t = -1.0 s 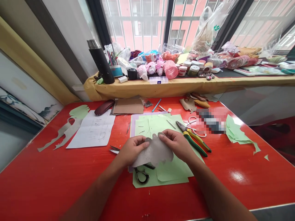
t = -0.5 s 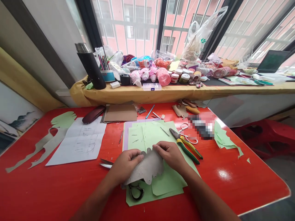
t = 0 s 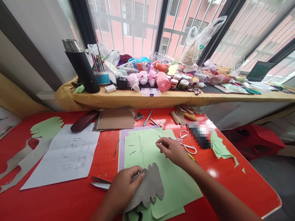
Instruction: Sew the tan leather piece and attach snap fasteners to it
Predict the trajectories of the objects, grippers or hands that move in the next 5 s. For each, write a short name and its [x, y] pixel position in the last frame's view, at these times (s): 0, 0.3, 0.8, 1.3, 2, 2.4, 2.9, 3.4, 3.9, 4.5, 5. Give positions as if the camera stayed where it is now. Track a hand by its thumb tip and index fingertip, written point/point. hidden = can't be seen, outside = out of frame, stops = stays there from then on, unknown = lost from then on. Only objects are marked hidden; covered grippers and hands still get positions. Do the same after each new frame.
small clear bag of snap fasteners: [139, 116] [139, 116] [133, 113] [137, 116] [138, 153] [139, 155] [138, 154] [136, 155] [135, 150] [138, 145] [139, 145]
left hand: [145, 172]/[145, 180] [146, 170]/[147, 175] [145, 171]/[147, 175] [142, 165]/[144, 162] [141, 149]/[140, 150] [145, 150]/[139, 150] [145, 151]/[139, 150] [145, 152]/[138, 152] [143, 146]/[140, 145] [146, 142]/[143, 140] [147, 141]/[145, 139]
right hand: [158, 145]/[157, 148] [144, 130]/[144, 131] [131, 115]/[134, 114] [138, 114]/[140, 117] [147, 151]/[147, 151] [155, 152]/[156, 146] [155, 149]/[152, 146] [151, 149]/[153, 155] [154, 146]/[154, 152] [165, 143]/[163, 148] [165, 144]/[162, 149]

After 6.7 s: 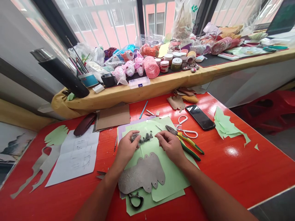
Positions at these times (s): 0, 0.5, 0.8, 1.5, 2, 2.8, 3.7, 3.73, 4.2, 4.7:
small clear bag of snap fasteners: [136, 139] [138, 142] [143, 138] stops
left hand: [140, 135]/[139, 133] [140, 138]/[137, 129] [144, 140]/[143, 138] [145, 138]/[145, 135] [143, 137]/[146, 135] [147, 139]/[147, 129] [145, 137]/[146, 131] [146, 138]/[147, 131] [147, 138]/[145, 137] [148, 137]/[145, 139]

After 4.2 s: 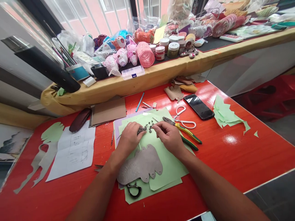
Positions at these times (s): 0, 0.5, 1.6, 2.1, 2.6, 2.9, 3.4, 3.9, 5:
small clear bag of snap fasteners: [141, 130] [140, 130] hidden hidden [131, 137] stops
small dark metal snap fastener: hidden hidden hidden hidden hidden [141, 143] [139, 149] [140, 147] [141, 147]
left hand: [144, 131]/[143, 130] [146, 130]/[143, 132] [143, 129]/[146, 126] [149, 134]/[150, 133] [139, 133]/[139, 135] [138, 142]/[138, 146] [138, 148]/[138, 152] [140, 147]/[139, 150] [133, 153]/[133, 151]
right hand: [154, 126]/[154, 131] [155, 126]/[154, 131] [155, 126]/[154, 131] [154, 127]/[154, 131] [151, 130]/[152, 135] [141, 145]/[141, 149] [140, 150]/[140, 152] [140, 149]/[142, 150] [142, 147]/[144, 149]

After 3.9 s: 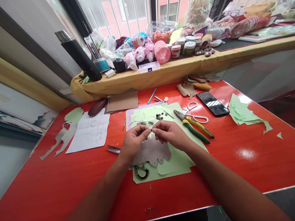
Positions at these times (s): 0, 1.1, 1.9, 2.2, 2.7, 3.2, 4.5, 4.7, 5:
small dark metal snap fastener: [151, 130] [152, 130] [151, 134] [150, 134] [150, 136] [150, 136] [150, 138] stops
left hand: [152, 129]/[150, 133] [143, 138]/[142, 136] [146, 139]/[148, 138] [146, 139]/[147, 139] [147, 138]/[149, 139] [148, 137]/[150, 133] [148, 139]/[149, 141] stops
right hand: [152, 129]/[153, 133] [153, 130]/[155, 133] [153, 135]/[154, 137] [153, 135]/[154, 137] [153, 136]/[154, 138] [152, 137]/[153, 140] [151, 140]/[152, 143] stops

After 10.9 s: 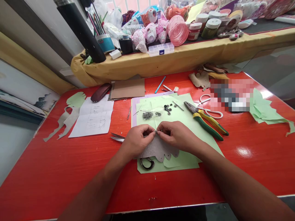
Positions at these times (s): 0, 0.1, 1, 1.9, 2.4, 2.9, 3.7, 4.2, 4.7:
gray-tan scalloped leather piece: [157, 147] [157, 148] [155, 145] [156, 146] [157, 146] [158, 143] [157, 143] [155, 143] [154, 141]
small dark metal snap fastener: [156, 131] [156, 133] [155, 129] [155, 131] [156, 131] [155, 130] [155, 128] [153, 128] [152, 126]
left hand: [156, 133]/[156, 135] [155, 134]/[155, 137] [155, 131]/[154, 133] [156, 133]/[155, 134] [157, 133]/[156, 135] [155, 131]/[154, 132] [155, 128]/[153, 131] [153, 127]/[152, 130] [152, 126]/[151, 128]
right hand: [159, 133]/[159, 136] [159, 133]/[159, 136] [159, 131]/[158, 134] [159, 133]/[159, 136] [159, 132]/[159, 135] [164, 121]/[163, 124] [163, 127]/[164, 129] [162, 127]/[161, 129] [160, 126]/[161, 127]

